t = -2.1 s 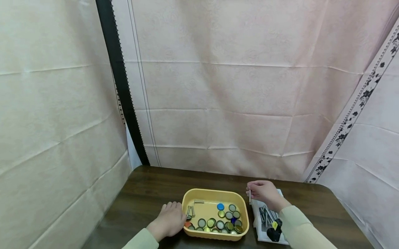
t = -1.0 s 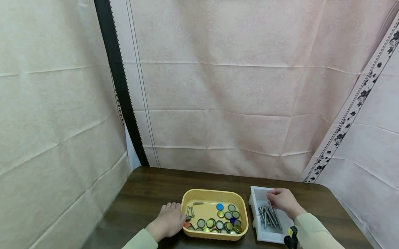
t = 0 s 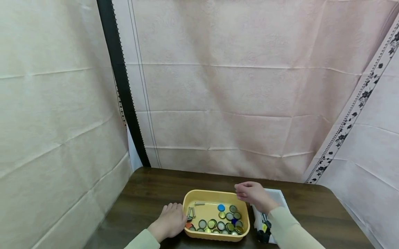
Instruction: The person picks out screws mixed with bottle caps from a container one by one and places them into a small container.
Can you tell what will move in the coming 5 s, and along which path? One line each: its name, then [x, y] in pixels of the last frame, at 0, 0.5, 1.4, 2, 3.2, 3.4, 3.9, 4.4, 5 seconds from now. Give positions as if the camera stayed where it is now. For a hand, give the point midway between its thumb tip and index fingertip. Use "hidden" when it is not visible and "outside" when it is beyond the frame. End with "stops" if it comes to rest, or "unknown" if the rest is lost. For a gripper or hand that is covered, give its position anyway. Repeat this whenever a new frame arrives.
silver screw: [193, 212] [193, 212] [193, 212] [195, 212] [200, 203] [207, 201] [227, 195] [250, 193] [266, 200]
right hand: [235, 187] [200, 204] [194, 211] [194, 211] [202, 206] [206, 203] [224, 194] [249, 194] [264, 200]

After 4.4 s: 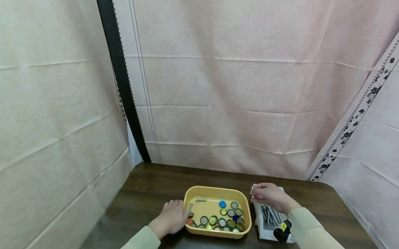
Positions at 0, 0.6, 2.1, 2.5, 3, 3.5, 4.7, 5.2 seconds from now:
silver screw: [252, 191] [268, 198] hidden hidden hidden hidden hidden hidden
silver screw: [201, 201] [201, 201] [201, 201] [201, 201] [201, 201] [201, 201] hidden [199, 217]
right hand: [250, 192] [266, 198] [268, 200] [256, 191] [217, 191] [199, 198] [199, 209] [199, 213]

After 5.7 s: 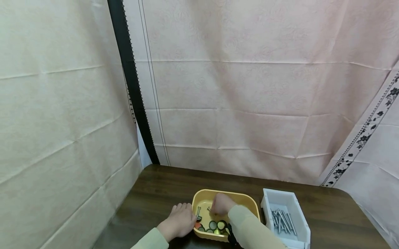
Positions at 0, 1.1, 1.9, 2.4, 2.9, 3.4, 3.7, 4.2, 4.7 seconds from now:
silver screw: [210, 210] [215, 206] [228, 200] [236, 196] [265, 196] [278, 207] [279, 210] [278, 211] hidden
right hand: [214, 212] [213, 211] [215, 212] [234, 200] [264, 200] [278, 207] [278, 211] stops

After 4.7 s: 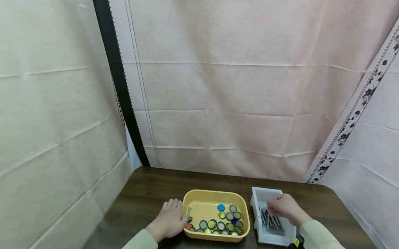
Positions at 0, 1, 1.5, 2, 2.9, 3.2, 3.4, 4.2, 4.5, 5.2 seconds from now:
silver screw: [188, 212] [188, 212] [188, 212] [189, 213] [191, 213] [191, 214] [191, 214] [205, 209] [217, 206] [251, 201]
right hand: [269, 207] [217, 203] [193, 207] [190, 208] [191, 209] [192, 209] [192, 209] [204, 207] [215, 203] [251, 198]

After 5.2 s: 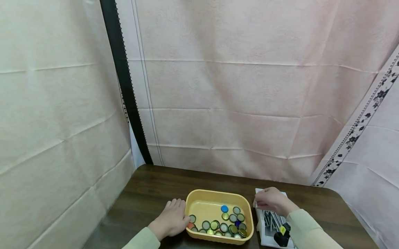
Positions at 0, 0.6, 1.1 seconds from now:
silver screw: [254, 203] [269, 211] [272, 215]
right hand: [254, 199] [272, 209] [274, 211]

